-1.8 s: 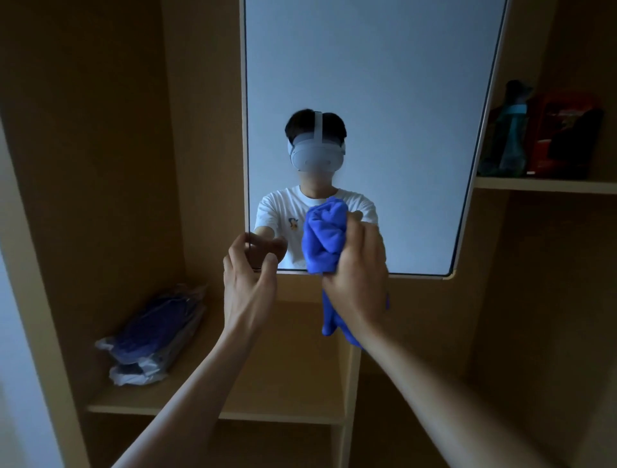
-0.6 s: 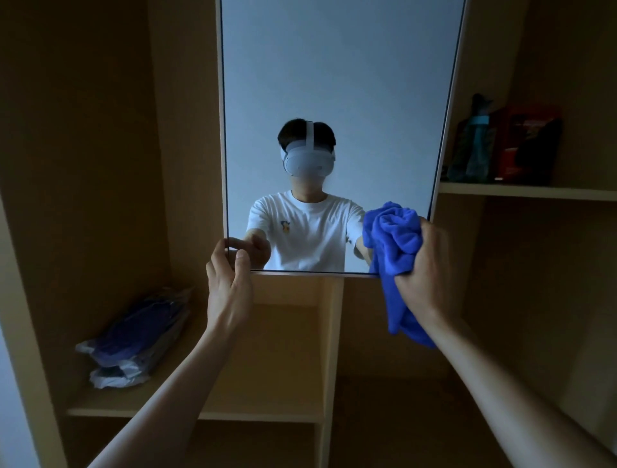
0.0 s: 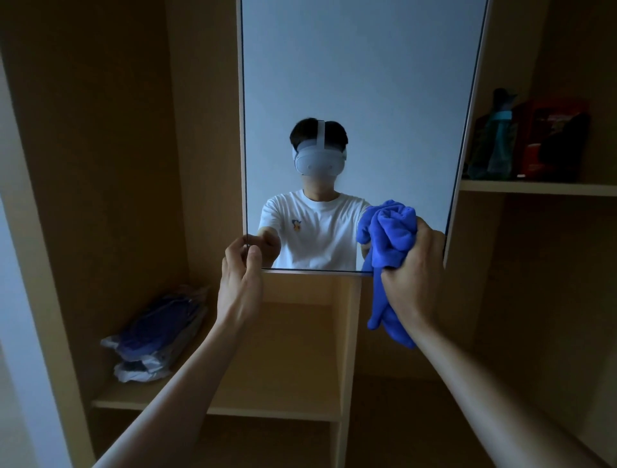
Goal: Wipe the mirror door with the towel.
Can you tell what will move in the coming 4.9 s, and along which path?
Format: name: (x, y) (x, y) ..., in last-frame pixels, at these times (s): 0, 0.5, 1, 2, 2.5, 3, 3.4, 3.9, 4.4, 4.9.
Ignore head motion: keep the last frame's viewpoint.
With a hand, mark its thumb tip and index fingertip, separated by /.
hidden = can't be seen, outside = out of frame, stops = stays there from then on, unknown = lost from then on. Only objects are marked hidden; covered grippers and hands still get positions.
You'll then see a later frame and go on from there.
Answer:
blue towel: (389, 249) (278, 244) (251, 249) (282, 166) outside outside outside outside outside outside
left hand: (250, 245)/(244, 233) (234, 241)/(254, 243) (222, 229)/(253, 229) (240, 123)/(234, 125) outside outside outside outside outside outside
right hand: (377, 234)/(396, 227) (282, 243)/(294, 219) (242, 252)/(256, 224) (282, 166)/(275, 124) outside outside outside outside outside outside

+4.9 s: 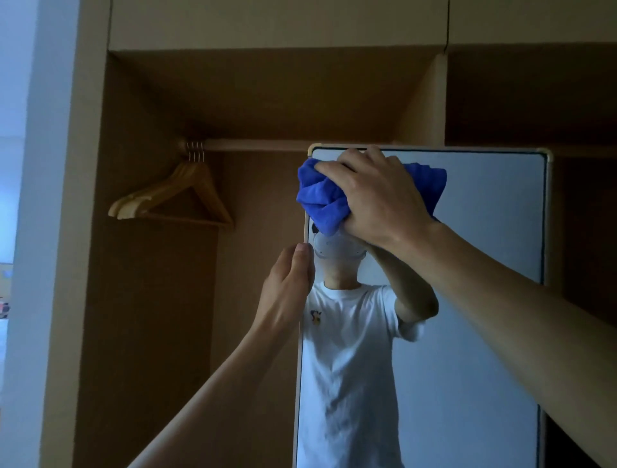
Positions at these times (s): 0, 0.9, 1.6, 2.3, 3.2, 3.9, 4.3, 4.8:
blue towel: (337, 195) (332, 352) outside outside outside outside (411, 446) (425, 213)
left hand: (305, 241)/(319, 263) (277, 333)/(313, 337) (272, 445)/(305, 460) outside outside outside (328, 381)/(306, 354) (348, 265)/(309, 249)
right hand: (343, 205)/(324, 169) (331, 354)/(315, 318) outside/(303, 460) outside outside outside (404, 451)/(383, 407) (428, 221)/(406, 186)

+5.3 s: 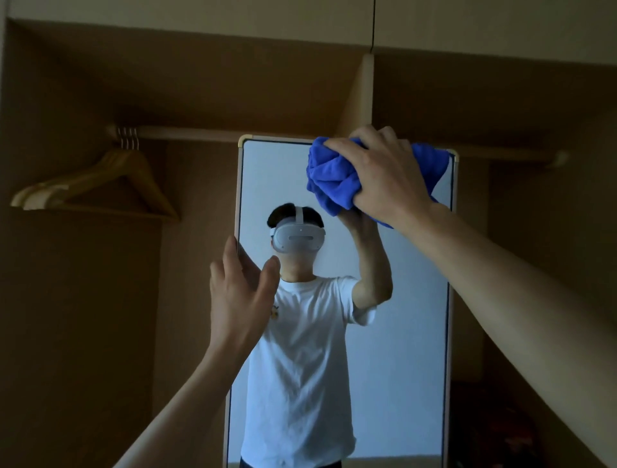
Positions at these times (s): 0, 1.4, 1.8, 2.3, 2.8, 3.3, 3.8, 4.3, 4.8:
blue towel: (352, 176) outside outside outside outside outside outside (399, 352) (420, 242)
left hand: (272, 260)/(231, 233) outside/(238, 458) outside outside outside outside outside/(342, 451) (394, 391)/(370, 331) (405, 263)/(394, 224)
right hand: (342, 176)/(330, 142) outside outside outside outside outside outside/(369, 467) (414, 363)/(389, 323) (425, 261)/(428, 215)

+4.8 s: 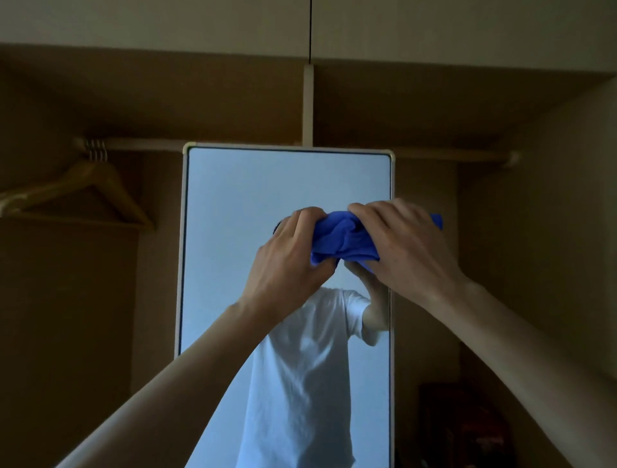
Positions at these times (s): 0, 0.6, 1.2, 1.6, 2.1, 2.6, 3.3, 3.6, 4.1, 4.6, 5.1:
blue towel: (349, 237) (361, 174) (358, 214) (357, 267) (353, 364) outside outside outside outside outside outside
left hand: (334, 257)/(322, 220) (348, 190)/(342, 140) (342, 233)/(341, 195) (341, 282)/(337, 246) (343, 375)/(333, 340) outside/(330, 455) outside outside outside outside outside
right hand: (358, 256)/(357, 212) (362, 182)/(356, 148) (366, 232)/(355, 191) (352, 283)/(352, 242) (356, 380)/(350, 338) outside/(348, 454) outside outside outside outside outside

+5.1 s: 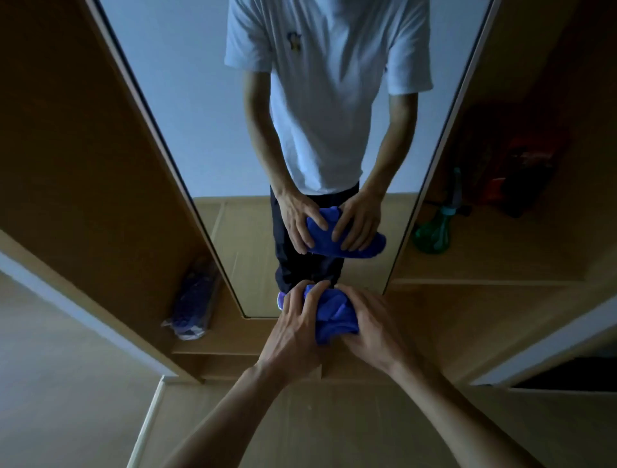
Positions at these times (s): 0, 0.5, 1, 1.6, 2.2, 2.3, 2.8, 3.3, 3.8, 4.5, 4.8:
blue towel: (334, 313) (305, 224) outside hidden hidden hidden hidden hidden hidden hidden hidden
left hand: (330, 340)/(325, 280) (306, 247)/(285, 176) (248, 44)/outside unknown
right hand: (331, 327)/(335, 288) (306, 241)/(302, 193) (277, 44)/outside unknown

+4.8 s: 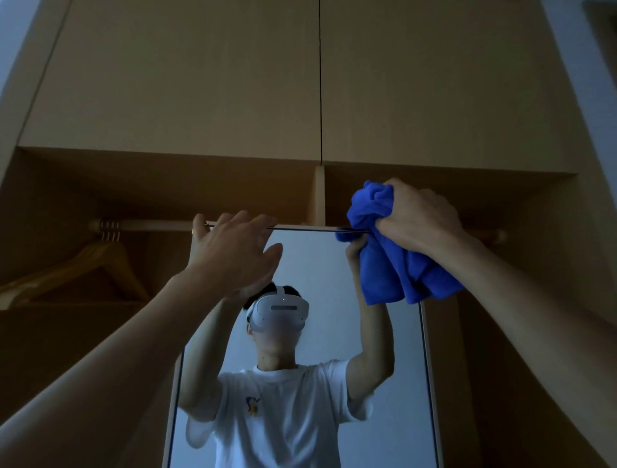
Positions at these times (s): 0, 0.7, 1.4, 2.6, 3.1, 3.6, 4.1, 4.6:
blue towel: (388, 243) (312, 240) (266, 238) (213, 241) (183, 285) (174, 347) (160, 420) (152, 467)
left hand: (283, 240)/(273, 217) (269, 249)/(264, 222) (235, 244)/(223, 215) (201, 292)/(199, 270) (187, 350)/(195, 345) (164, 467)/(183, 435) outside outside
right hand: (379, 216)/(382, 195) (304, 213)/(307, 192) (256, 211)/(263, 187) (201, 221)/(193, 190) (189, 279)/(150, 255) (183, 345)/(154, 319) (173, 417)/(152, 402) (167, 467)/(139, 430)

